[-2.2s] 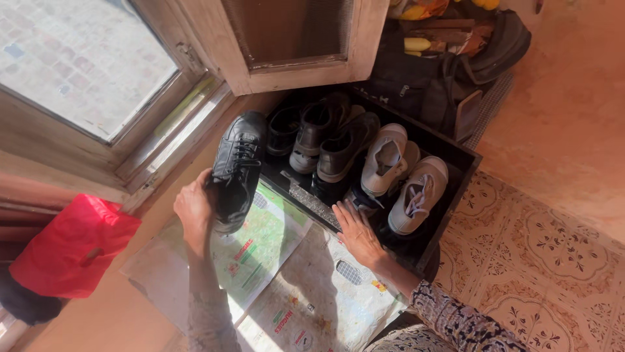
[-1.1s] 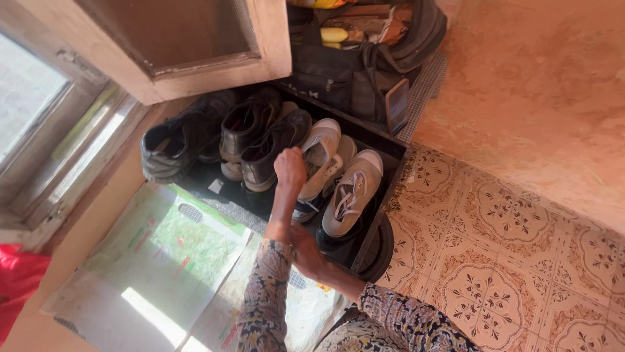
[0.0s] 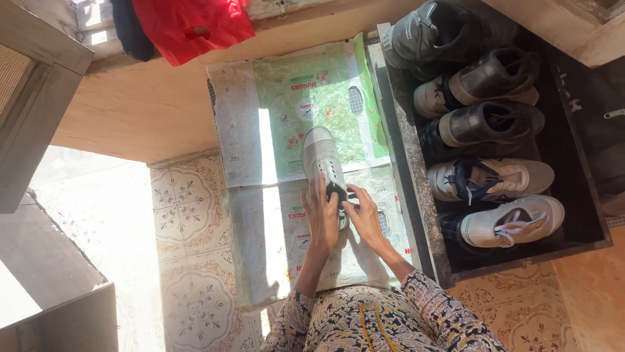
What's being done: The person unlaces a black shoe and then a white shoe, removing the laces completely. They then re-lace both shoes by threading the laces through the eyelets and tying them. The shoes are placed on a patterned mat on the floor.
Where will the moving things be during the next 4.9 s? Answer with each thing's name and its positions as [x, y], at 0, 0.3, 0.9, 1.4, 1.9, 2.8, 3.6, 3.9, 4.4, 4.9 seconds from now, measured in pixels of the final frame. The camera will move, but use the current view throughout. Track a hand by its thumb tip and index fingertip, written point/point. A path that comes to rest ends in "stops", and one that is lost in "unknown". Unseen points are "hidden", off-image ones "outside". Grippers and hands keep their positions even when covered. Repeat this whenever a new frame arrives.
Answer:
white canvas shoe: [325, 174] [322, 177] [326, 180] [326, 180] [326, 180] [331, 184] [332, 194] [337, 184] [335, 183] [334, 179]
white shoelace: hidden hidden [312, 174] [279, 175] [273, 160] [258, 152] [265, 171] [340, 189] [300, 171] [300, 171]
left hand: [335, 205]/[333, 196] [326, 189]/[327, 191] [302, 171]/[303, 174] [332, 174]/[331, 159] [251, 110]/[254, 106] [337, 172]/[340, 170] [336, 166]/[332, 172] [307, 188]/[316, 179] [305, 202]/[310, 196] [310, 189]/[308, 185]
right hand: [345, 203]/[348, 186] [352, 202]/[351, 188] [362, 175]/[348, 183] [366, 164]/[350, 163] [359, 170]/[337, 176] [336, 194]/[333, 186] [378, 239]/[370, 241] [416, 240]/[416, 234] [347, 207]/[354, 195] [344, 192]/[339, 193]

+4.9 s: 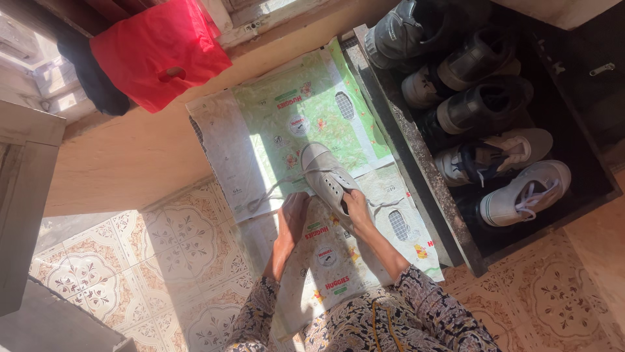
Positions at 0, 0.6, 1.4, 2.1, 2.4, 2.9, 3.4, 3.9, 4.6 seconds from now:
white shoelace: [293, 180] [294, 184] [303, 181] [346, 200] [330, 185] [339, 205] [343, 210] [340, 204] [338, 207]
left hand: [310, 198]/[307, 195] [317, 192]/[323, 182] [337, 206]/[327, 194] [325, 208]/[317, 199] [327, 205]/[319, 194] [317, 190]/[308, 178] [318, 164]/[316, 162] [319, 158]/[315, 160] [315, 167]/[315, 158]
right hand: [342, 193]/[337, 195] [338, 195]/[332, 194] [337, 199]/[334, 187] [372, 208]/[369, 206] [338, 200]/[345, 199] [350, 229]/[356, 230] [351, 244]/[353, 239] [341, 232]/[345, 229] [336, 250]/[338, 243]

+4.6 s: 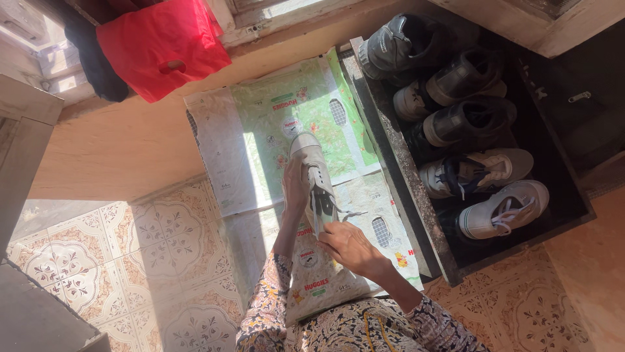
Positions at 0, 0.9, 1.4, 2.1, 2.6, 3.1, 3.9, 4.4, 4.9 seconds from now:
white canvas shoe: [315, 182] [316, 187] [313, 187] [313, 184] [314, 184] [313, 186] [296, 192] [305, 193] [304, 191]
white shoelace: [325, 207] [322, 202] [296, 201] [320, 179] [324, 182] [330, 175] [329, 202] [317, 199] [330, 219]
left hand: [306, 168]/[307, 159] [302, 215]/[297, 202] [273, 190]/[270, 191] [319, 180]/[318, 176] [320, 178]/[316, 173] [322, 218]/[298, 190] [290, 206]/[287, 200] [298, 189]/[301, 204] [288, 185]/[295, 197]
right hand: [319, 247]/[321, 241] [337, 213]/[328, 204] [332, 205]/[330, 196] [334, 182]/[330, 172] [333, 176]/[327, 172] [359, 149]/[356, 148] [346, 172]/[339, 167] [321, 195]/[319, 183] [348, 235]/[352, 233]

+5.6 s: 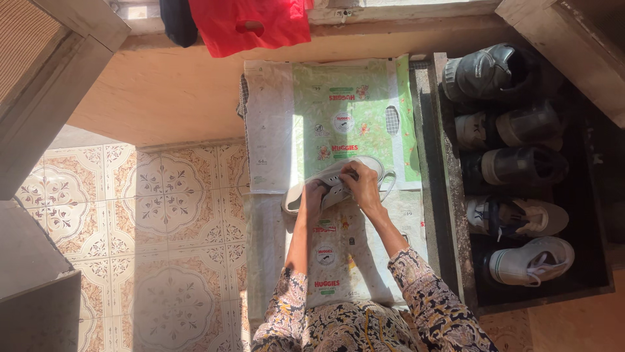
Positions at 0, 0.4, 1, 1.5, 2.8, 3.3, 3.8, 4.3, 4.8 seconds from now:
white shoelace: [344, 180] [346, 180] [318, 190] [327, 191] [337, 187] [368, 192] [376, 205] [354, 192] [346, 193]
left hand: [328, 189]/[334, 183] [333, 190]/[337, 181] [259, 199]/[263, 198] [305, 192]/[307, 187] [336, 192]/[335, 191] [330, 199]/[327, 198] [325, 200]/[325, 200] [332, 202]/[328, 195] [325, 190]/[328, 187]
right hand: [343, 176]/[344, 171] [341, 176]/[346, 175] [368, 159]/[358, 167] [345, 187]/[348, 181] [347, 202]/[343, 194] [411, 183]/[406, 181] [442, 185]/[443, 188] [367, 186]/[367, 178] [347, 200]/[352, 197]

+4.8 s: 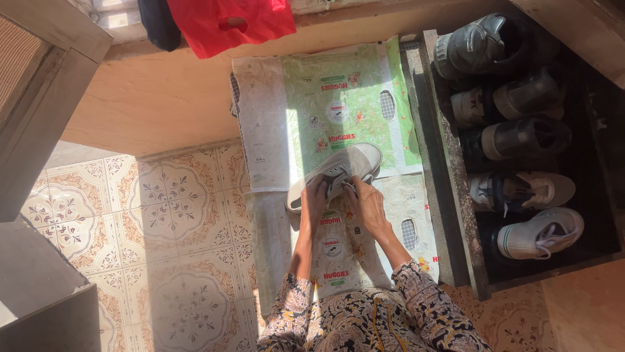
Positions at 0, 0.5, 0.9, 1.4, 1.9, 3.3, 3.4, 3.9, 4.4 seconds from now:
white shoelace: [345, 182] [362, 193] [354, 190] [342, 175] [338, 172] [329, 179] [317, 177] [322, 179] [344, 184]
left hand: [323, 181]/[326, 178] [320, 180]/[321, 178] [329, 176]/[332, 180] [328, 185]/[333, 185] [333, 182]/[334, 178] [321, 186]/[325, 188] [296, 189]/[302, 189] [309, 187]/[306, 165] [340, 205]/[337, 189]
right hand: [346, 188]/[351, 185] [375, 191]/[365, 196] [363, 175]/[364, 167] [344, 171]/[343, 166] [339, 169]/[340, 159] [367, 182]/[364, 155] [369, 181]/[365, 153] [323, 194]/[339, 169] [360, 190]/[361, 180]

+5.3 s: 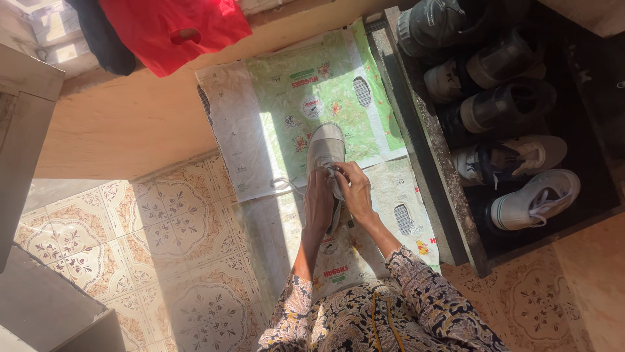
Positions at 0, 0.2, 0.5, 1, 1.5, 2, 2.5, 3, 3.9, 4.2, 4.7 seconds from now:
white canvas shoe: [326, 172] [326, 173] [326, 176] [326, 175] [327, 176] [318, 187] [317, 189] [314, 188] stops
white shoelace: [328, 171] [328, 173] [327, 174] [333, 176] [331, 173] [326, 175] [316, 181] [307, 187] [307, 178] stops
left hand: [328, 178]/[327, 172] [324, 180]/[322, 169] [325, 182]/[323, 164] [326, 168]/[325, 162] [326, 165]/[321, 143] [314, 162]/[313, 148] [306, 180]/[306, 175] [298, 176]/[298, 175] [297, 177]/[293, 179] [292, 167]/[290, 175] [295, 177]/[292, 177]
right hand: [338, 173]/[336, 163] [334, 169]/[335, 165] [336, 169]/[335, 164] [336, 186]/[339, 163] [346, 182]/[344, 167] [341, 179]/[340, 171] [339, 183]/[332, 172] stops

